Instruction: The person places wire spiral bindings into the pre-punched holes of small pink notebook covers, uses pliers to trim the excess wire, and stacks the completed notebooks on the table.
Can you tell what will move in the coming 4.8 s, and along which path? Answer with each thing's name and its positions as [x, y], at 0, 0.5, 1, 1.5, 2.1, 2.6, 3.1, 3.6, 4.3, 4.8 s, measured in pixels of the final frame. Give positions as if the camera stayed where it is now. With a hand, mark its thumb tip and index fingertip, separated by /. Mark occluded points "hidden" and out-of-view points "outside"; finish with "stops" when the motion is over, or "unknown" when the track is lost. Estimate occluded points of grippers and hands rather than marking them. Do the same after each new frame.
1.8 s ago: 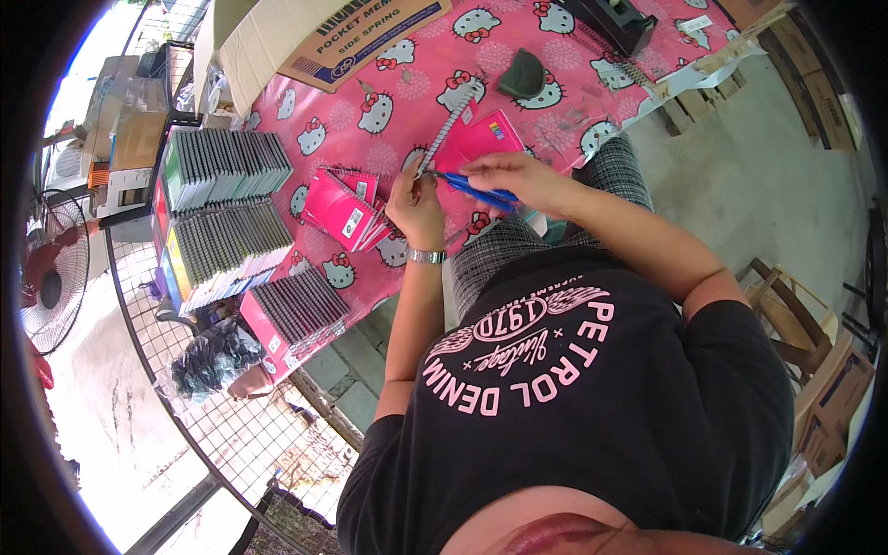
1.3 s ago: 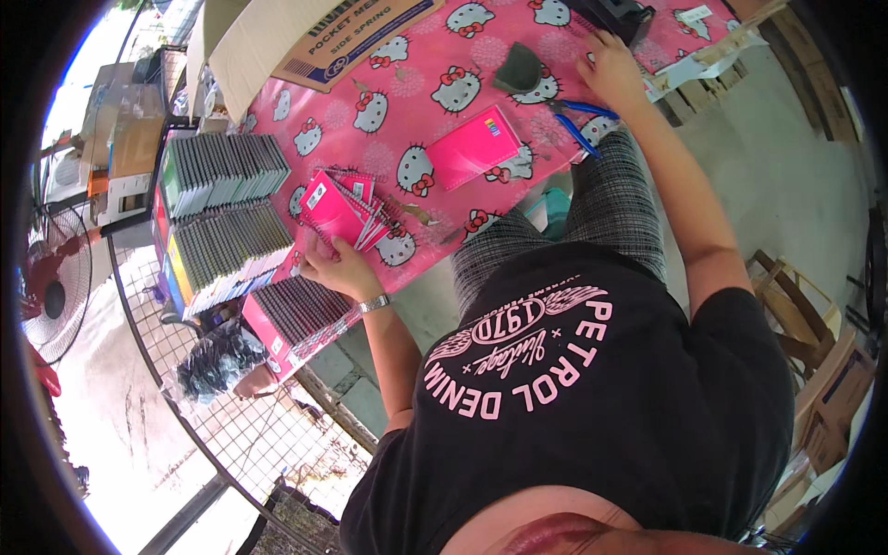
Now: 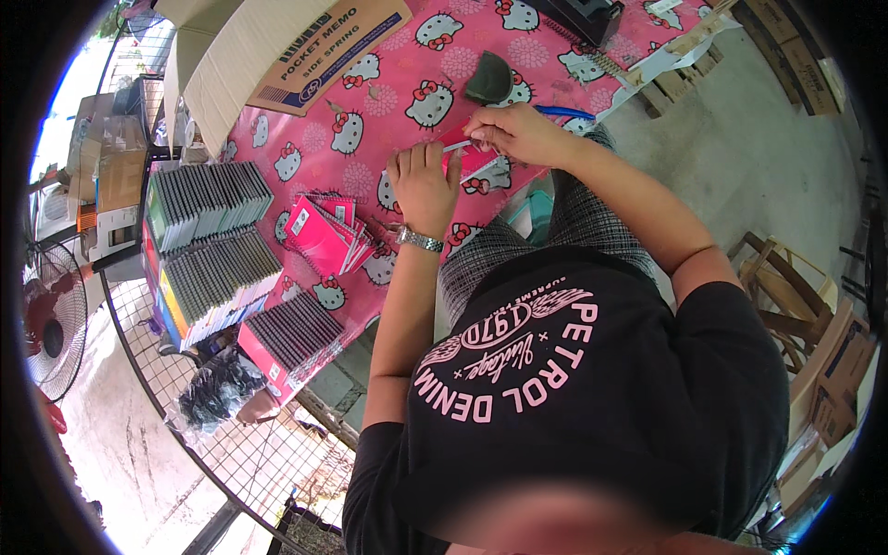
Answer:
blue-handled pliers: [558, 114] [558, 114] [558, 114] [558, 114] [558, 114] [558, 114] [455, 199] [478, 178] [570, 131] [570, 131]
dark grey stone: [488, 78] [488, 78] [472, 124] [475, 132] [444, 139] [488, 86] stops
small pink notebook: [447, 148] [447, 150] [446, 160] [446, 160] [443, 159] [438, 146] [438, 138] [386, 163] [318, 238] [318, 238]
small pink notebook: [472, 161] [472, 161] [472, 161] [472, 161] [472, 161] [472, 161] [472, 161] [472, 161] [452, 154] [459, 154]
wire spiral binding: [479, 140] [469, 141] [456, 159] [455, 160] [447, 158] [439, 146] [438, 138] [385, 164] hidden hidden
wire spiral binding: hidden hidden hidden hidden hidden hidden hidden hidden [583, 56] [497, 109]
left hand: [455, 154]/[438, 143] [469, 159]/[461, 143] [460, 169]/[438, 157] [459, 168]/[436, 152] [430, 169]/[415, 156] [417, 160]/[407, 152] [420, 171]/[414, 163] [357, 195]/[352, 182] [467, 184]/[462, 166] [432, 160]/[434, 141]
right hand: [477, 145]/[469, 136] [474, 148]/[476, 130] [482, 143]/[454, 134] [484, 136]/[455, 134] [462, 149]/[439, 142] [487, 102]/[475, 65] [480, 214]/[458, 167] [490, 192]/[470, 148] [562, 39]/[556, 28] [506, 106]/[481, 96]

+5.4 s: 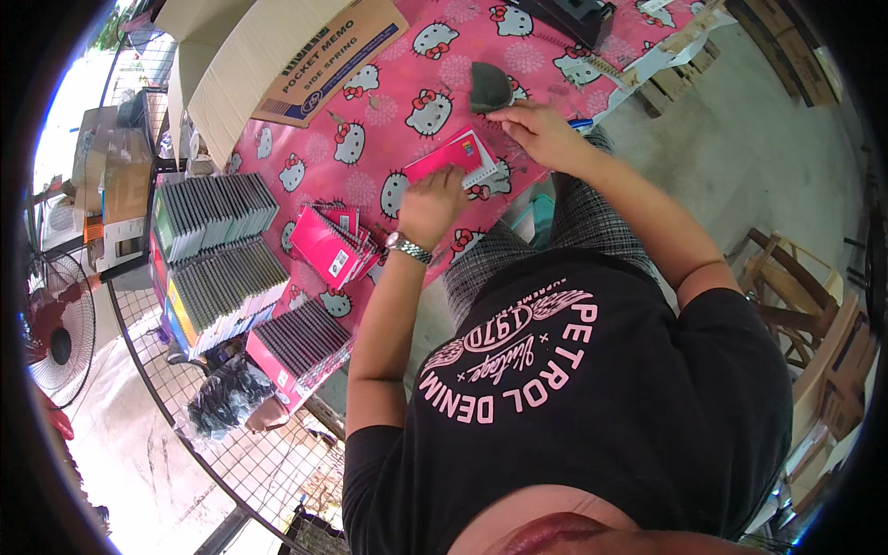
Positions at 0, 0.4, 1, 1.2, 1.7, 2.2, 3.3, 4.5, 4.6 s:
dark grey stone: [488, 86] [488, 86] [488, 86] [488, 86] [488, 86] [488, 86] [460, 150] [434, 142] [442, 130]
small pink notebook: [451, 161] [454, 161] [447, 146] [430, 153] [444, 162] [449, 158] [451, 164] [442, 162] [443, 159]
wire spiral binding: [499, 123] [510, 134] [495, 141] [490, 144] [478, 151] [475, 146] [466, 165] [446, 160] [445, 157]
left hand: [455, 188]/[454, 174] [471, 193]/[469, 171] [452, 150]/[444, 134] [450, 152]/[443, 138] [461, 165]/[456, 150] [471, 163]/[467, 144] [468, 174]/[443, 159] [429, 171]/[417, 159] [427, 172]/[416, 162]
right hand: [506, 125]/[490, 113] [506, 141]/[499, 130] [467, 178]/[470, 126] [478, 157]/[467, 140] [486, 151]/[469, 139] [482, 158]/[470, 132] [470, 142]/[463, 147] [435, 133]/[426, 141] [448, 147]/[441, 131]

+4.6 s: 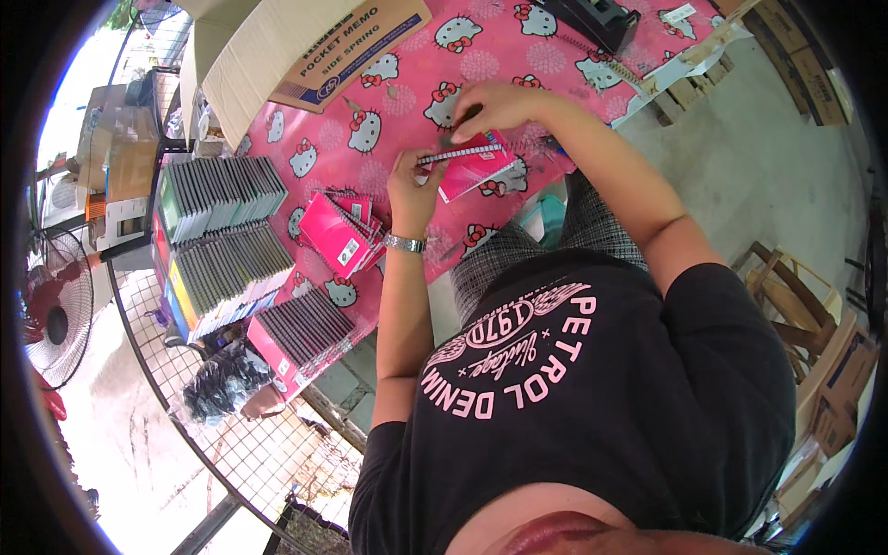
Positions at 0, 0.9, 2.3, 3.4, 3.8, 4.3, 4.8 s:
blue-handled pliers: hidden [462, 197] [563, 135] stops
dark grey stone: [461, 125] [502, 74] stops
small pink notebook: [459, 154] [452, 136] [328, 234] stops
small pink notebook: [475, 168] [475, 168] [479, 163] [451, 189] [457, 185] stops
wire spiral binding: [461, 153] [451, 135] hidden hidden hidden hidden hidden
wire spiral binding: hidden hidden [604, 68] [486, 168] stops
left hand: [441, 166]/[431, 155] [430, 163]/[424, 156] [507, 197]/[485, 136] [469, 188]/[466, 171] [470, 186]/[465, 173] [476, 186]/[469, 169] [476, 187]/[464, 173]
right hand: [465, 142]/[458, 126] [475, 208]/[459, 161] [594, 61]/[590, 43] [500, 174]/[481, 162] [494, 172]/[481, 167] [488, 175]/[479, 155] [508, 92]/[494, 77]

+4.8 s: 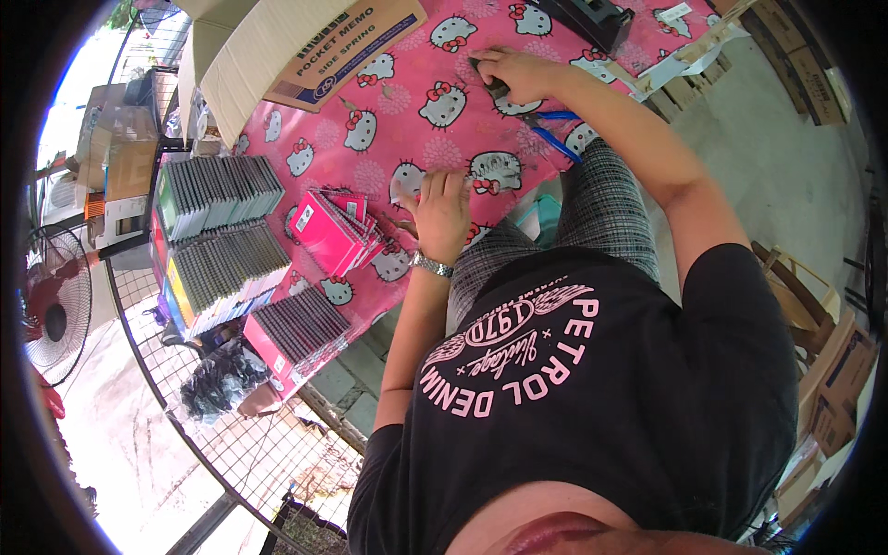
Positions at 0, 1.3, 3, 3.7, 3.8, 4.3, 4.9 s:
blue-handled pliers: [547, 128] [547, 128] [483, 182] [510, 135] stops
dark grey stone: [491, 78] [446, 170] [484, 76] stops
small pink notebook: [447, 178] [455, 184] [386, 182] hidden hidden hidden hidden
bunch of pink spiral notebooks: hidden hidden hidden [323, 225] [325, 222] [330, 206] [212, 303]
wire spiral binding: [475, 171] [466, 181] [395, 174] hidden hidden hidden hidden
left hand: [469, 187]/[456, 173] [441, 196]/[424, 182] [373, 215]/[360, 206] [311, 222]/[308, 216] [312, 218]/[306, 214] [315, 199]/[309, 200] [190, 289]/[187, 274]
right hand: [501, 92]/[486, 78] [458, 182]/[447, 175] [500, 197]/[483, 163] [329, 216]/[342, 204] [331, 214]/[342, 203] [333, 194]/[343, 198] [217, 293]/[201, 226]

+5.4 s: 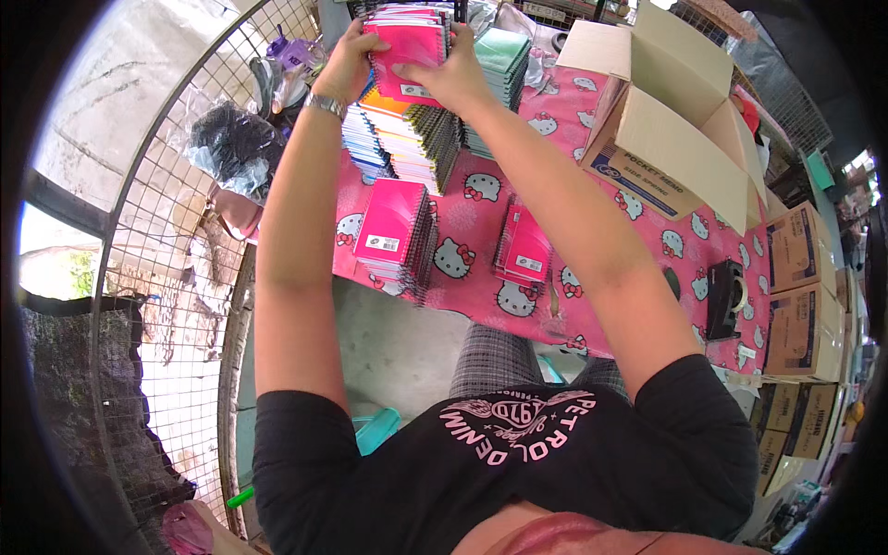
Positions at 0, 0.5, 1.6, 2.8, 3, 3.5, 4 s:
bunch of pink spiral notebooks: [409, 55] [389, 58] [381, 203] [383, 216] [383, 216] [383, 216] hidden
bunch of pink spiral notebooks: [524, 244] [524, 244] [524, 244] [470, 69] [403, 31] [385, 65] [363, 195]
left hand: [375, 42]/[379, 18] [378, 75]/[382, 69] [362, 181]/[347, 152] [434, 106]/[426, 64] [384, 49]/[386, 22] [366, 56]/[371, 50] [336, 180]/[344, 186]
right hand: [385, 70]/[439, 26] [390, 96]/[430, 46] [354, 227]/[394, 176] [457, 104]/[498, 50] [397, 63]/[445, 5] [381, 73]/[423, 35] [370, 183]/[398, 142]

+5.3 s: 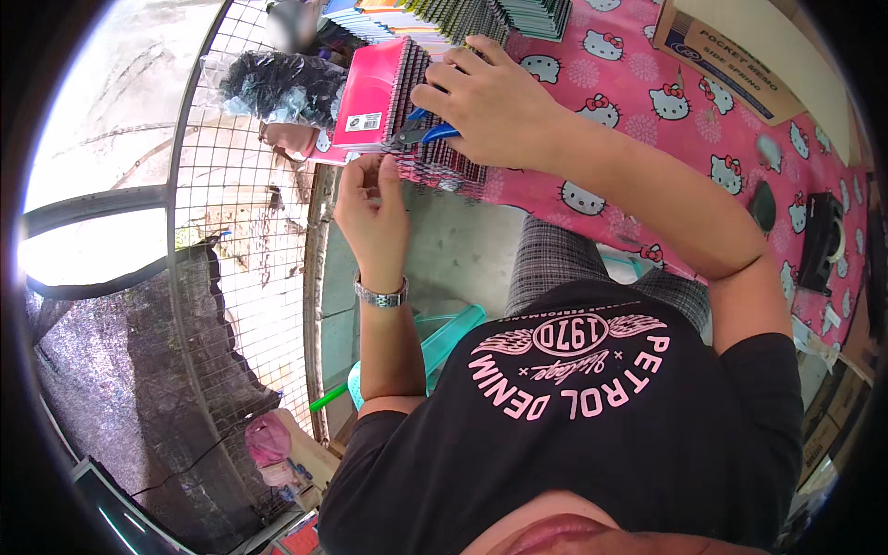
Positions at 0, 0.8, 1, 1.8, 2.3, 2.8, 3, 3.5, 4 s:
blue-handled pliers: [423, 132] [432, 121] [428, 129] [443, 128] [451, 135] [453, 143] [449, 145] [455, 146] [468, 146]
left hand: [387, 158]/[384, 163] [385, 161]/[394, 156] [389, 163]/[393, 158] [403, 165]/[406, 160] [416, 170]/[412, 166] [415, 172]/[416, 169] [413, 174]/[410, 169] stops
right hand: [451, 128]/[432, 100] [461, 113]/[447, 96] [472, 129]/[462, 115] [461, 115]/[460, 108] [471, 123]/[468, 116] [474, 136]/[465, 119] [483, 151]/[472, 127] [486, 143]/[478, 130] [484, 145]/[481, 131]

